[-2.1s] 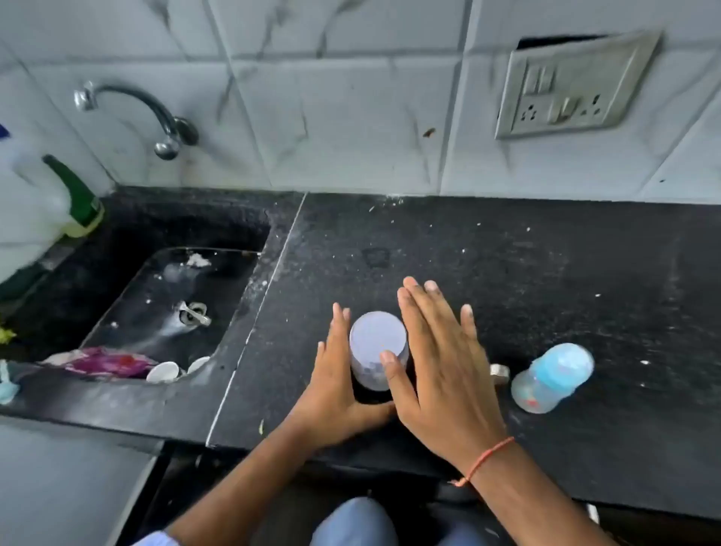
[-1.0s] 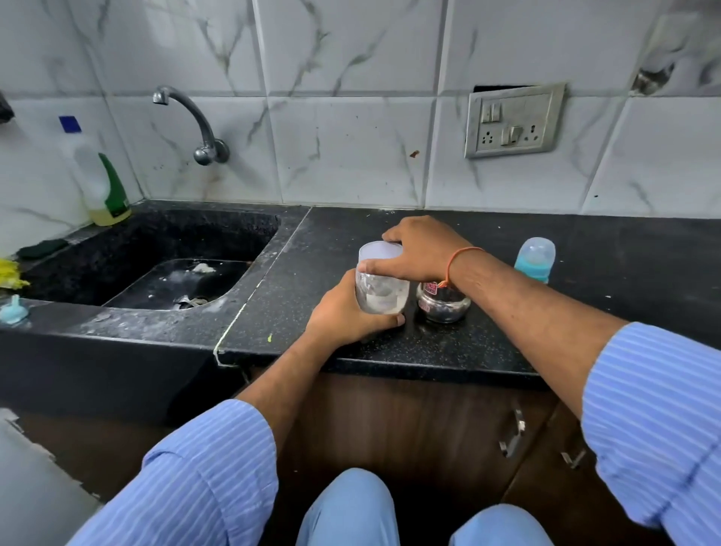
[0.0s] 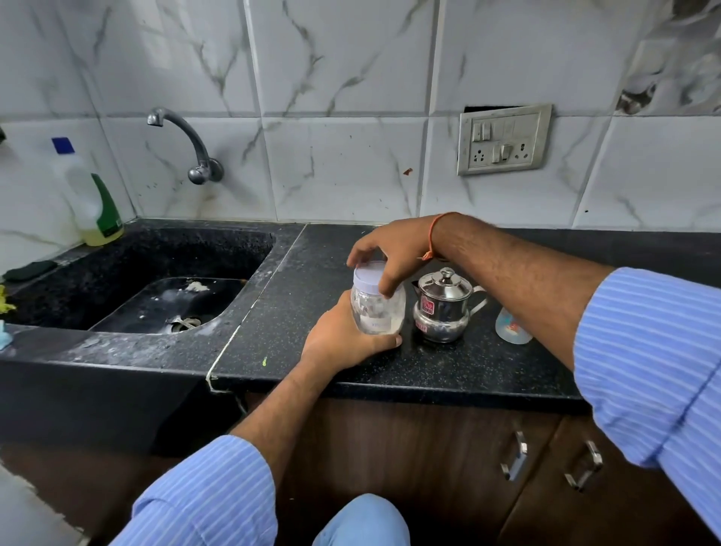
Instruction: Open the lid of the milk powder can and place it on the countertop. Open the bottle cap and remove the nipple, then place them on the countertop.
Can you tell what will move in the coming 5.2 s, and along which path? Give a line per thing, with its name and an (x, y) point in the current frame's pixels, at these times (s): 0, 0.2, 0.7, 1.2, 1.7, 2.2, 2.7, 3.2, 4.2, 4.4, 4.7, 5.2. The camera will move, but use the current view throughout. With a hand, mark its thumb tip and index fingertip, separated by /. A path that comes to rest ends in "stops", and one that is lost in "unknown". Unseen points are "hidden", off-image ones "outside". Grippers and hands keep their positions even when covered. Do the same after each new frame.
clear milk powder jar: (377, 310) (378, 310) (378, 310) (378, 310) (377, 302) (376, 297) (376, 297) (375, 294) (380, 290) stops
round pale lavender jar lid: (370, 276) (369, 276) (371, 274) (370, 273) (378, 249) (575, 243) (606, 341) (571, 326) stops
baby bottle with colourful print: (514, 326) (514, 326) (514, 326) (514, 326) (514, 326) (514, 326) (514, 326) (514, 326) (462, 354) (439, 348) (437, 345) (436, 342)
clear plastic bottle cap: (533, 272) (533, 272) (533, 272) (533, 272) (533, 272) (533, 272) (533, 272) (533, 272) (468, 300) (445, 298) (444, 295) (448, 283)
nipple with turquoise ring: (528, 288) (528, 288) (528, 288) (528, 288) (528, 288) (528, 288) (528, 288) (528, 288) (464, 315) (441, 314) (440, 310) (438, 315)
left hand: (400, 339)/(366, 296) (399, 339)/(367, 296) (401, 339)/(367, 295) (402, 340)/(366, 296) (397, 337)/(353, 290) (401, 334)/(356, 295) (400, 332)/(356, 294) (401, 326)/(362, 279) (439, 367)/(421, 323) (452, 370)/(428, 342) (456, 362)/(427, 354) (455, 363)/(432, 352)
right hand: (380, 296)/(354, 263) (376, 296)/(353, 265) (370, 295)/(350, 261) (365, 295)/(349, 259) (375, 274)/(358, 233) (545, 265)/(546, 216) (567, 349)/(593, 309) (548, 334)/(560, 277) (449, 326)/(462, 300) (427, 325)/(439, 295) (422, 317)/(462, 315) (431, 302)/(443, 291)

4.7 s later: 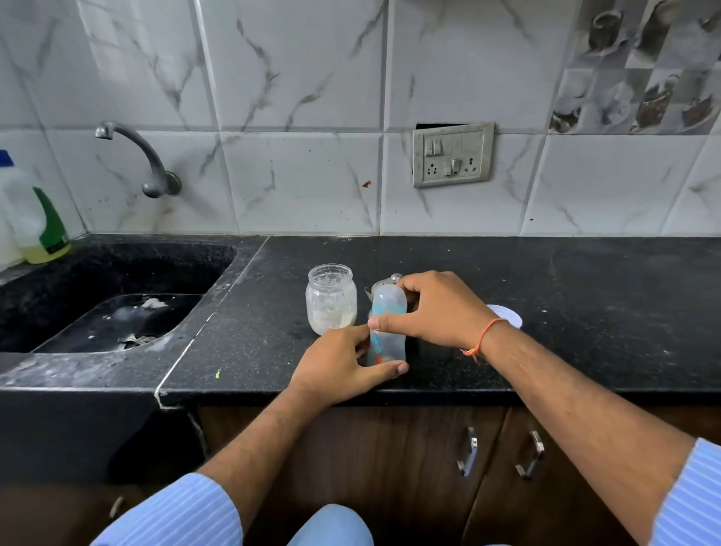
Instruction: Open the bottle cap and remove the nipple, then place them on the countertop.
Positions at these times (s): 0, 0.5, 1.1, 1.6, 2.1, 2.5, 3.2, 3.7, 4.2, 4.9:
clear plastic bottle cap: (389, 298) (392, 287) (467, 294) (462, 310) (455, 312) (454, 311) hidden hidden (447, 313) (447, 313)
left hand: (405, 363)/(379, 356) (404, 364)/(383, 354) (404, 364)/(383, 355) (403, 357)/(364, 354) (403, 353)/(371, 345) (405, 356)/(372, 343) (404, 366)/(384, 337) (399, 366)/(384, 343) (403, 366)/(373, 345) (404, 368)/(370, 346)
right hand: (370, 320)/(407, 317) (378, 305)/(390, 295) (455, 303)/(462, 285) (449, 315)/(453, 293) (439, 320)/(443, 291) (442, 329)/(445, 282) (370, 322)/(400, 310) (376, 322)/(394, 309) (378, 322)/(400, 308) (375, 324)/(384, 297)

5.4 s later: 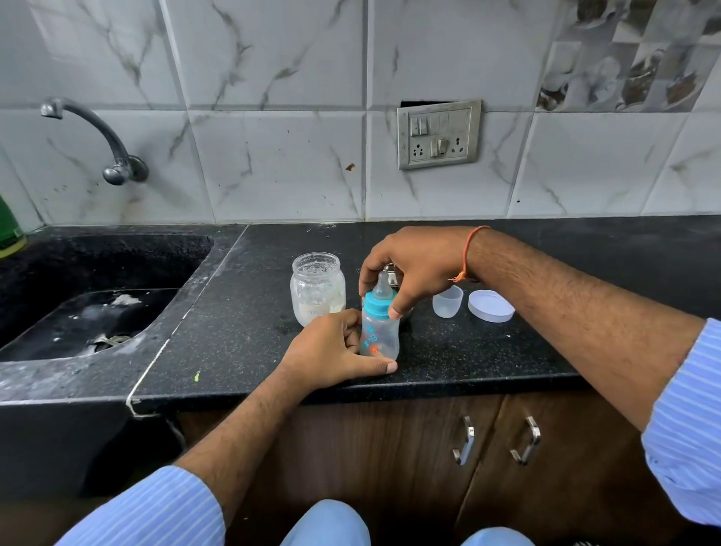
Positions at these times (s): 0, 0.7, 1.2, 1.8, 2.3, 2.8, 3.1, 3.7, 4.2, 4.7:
nipple with turquoise ring: (379, 302) (376, 295) (376, 298) (374, 296) (374, 294) (399, 264) (441, 261) (448, 285) stops
left hand: (394, 364)/(366, 341) (398, 362)/(361, 336) (399, 360)/(364, 331) (399, 360)/(364, 326) (400, 359)/(364, 327) (399, 359)/(363, 329) (401, 359)/(364, 329) (400, 360)/(364, 329) (403, 356)/(364, 322) (404, 363)/(365, 332)
right hand: (390, 312)/(363, 290) (368, 319)/(371, 288) (380, 312)/(362, 289) (378, 315)/(358, 291) (373, 317)/(360, 284) (399, 289)/(383, 255) (442, 275)/(432, 241) (445, 299)/(443, 268) (445, 309)/(443, 275) (435, 288)/(432, 248)

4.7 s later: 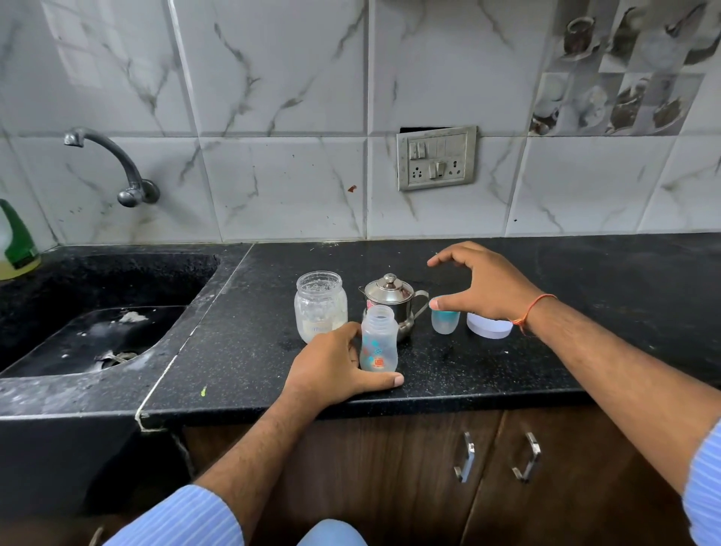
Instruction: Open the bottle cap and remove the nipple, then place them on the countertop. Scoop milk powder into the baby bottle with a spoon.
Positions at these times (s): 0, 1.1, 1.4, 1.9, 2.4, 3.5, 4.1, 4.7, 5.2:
small pale green scoop spoon: hidden hidden hidden hidden (332, 282) (325, 304) (342, 274) (340, 291) (338, 288)
left hand: (403, 378)/(366, 348) (346, 331)/(313, 281) (343, 327)/(311, 279) (343, 325)/(307, 275) (342, 325)/(304, 276) (343, 325)/(309, 274) (345, 324)/(303, 274) (345, 326)/(310, 274) (344, 328)/(315, 274)
right hand: (433, 305)/(429, 267) (335, 301)/(341, 300) (338, 310)/(350, 294) (343, 302)/(344, 292) (333, 272)/(337, 266) (331, 302)/(331, 306) (368, 268)/(368, 278) (348, 284)/(347, 290) (340, 300)/(346, 306)

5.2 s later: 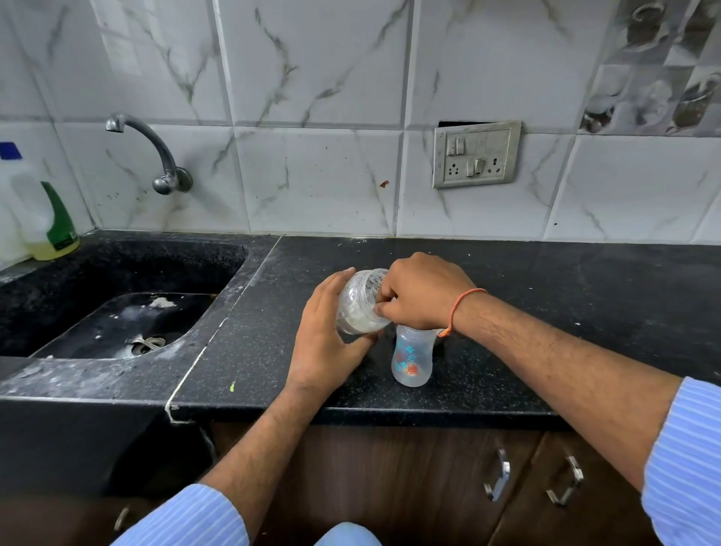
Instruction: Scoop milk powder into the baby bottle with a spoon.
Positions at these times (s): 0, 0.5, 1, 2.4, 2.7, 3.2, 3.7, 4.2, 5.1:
small pale green scoop spoon: (374, 289) (372, 285) (380, 282) (438, 288) (433, 306) (434, 309) (435, 310) (428, 309) (429, 311)
left hand: (377, 331)/(351, 273) (380, 328)/(342, 272) (383, 329)/(340, 276) (383, 338)/(340, 294) (425, 368)/(385, 315) (433, 364)/(419, 337) (433, 364)/(422, 336) (430, 356)/(419, 330) (427, 358)/(416, 330)
right hand: (376, 302)/(381, 309) (392, 277)/(392, 285) (409, 272)/(407, 281) (471, 287)/(466, 299) (465, 305)/(460, 318) (466, 308)/(462, 320) (468, 306)/(466, 318) (445, 298)/(443, 303) (449, 300)/(448, 309)

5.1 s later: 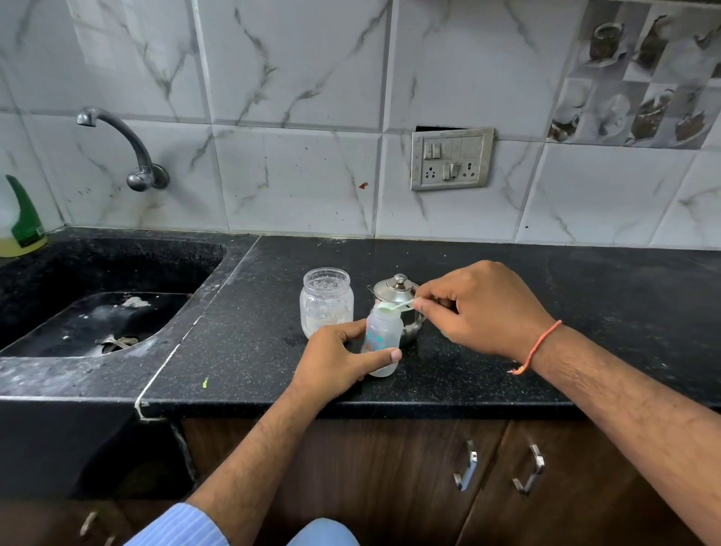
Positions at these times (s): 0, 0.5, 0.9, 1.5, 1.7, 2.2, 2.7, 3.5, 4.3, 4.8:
small pale green scoop spoon: (399, 306) (395, 308) (398, 303) (393, 302) (390, 303) (390, 301) (389, 303) (397, 278) (331, 288) hidden
left hand: (398, 352)/(389, 325) (396, 354)/(387, 324) (395, 353)/(386, 322) (397, 354)/(386, 325) (396, 354)/(386, 327) (396, 354)/(385, 328) (395, 355)/(384, 328) (320, 304)/(277, 279) (349, 323)/(314, 279) (349, 325)/(311, 282)
right hand: (416, 296)/(416, 304) (415, 293)/(419, 303) (418, 291)/(423, 303) (406, 285)/(408, 293) (402, 290)/(402, 295) (404, 289)/(401, 294) (402, 287)/(401, 290) (425, 264)/(421, 276) (330, 274)/(343, 280) (370, 271)/(381, 276)

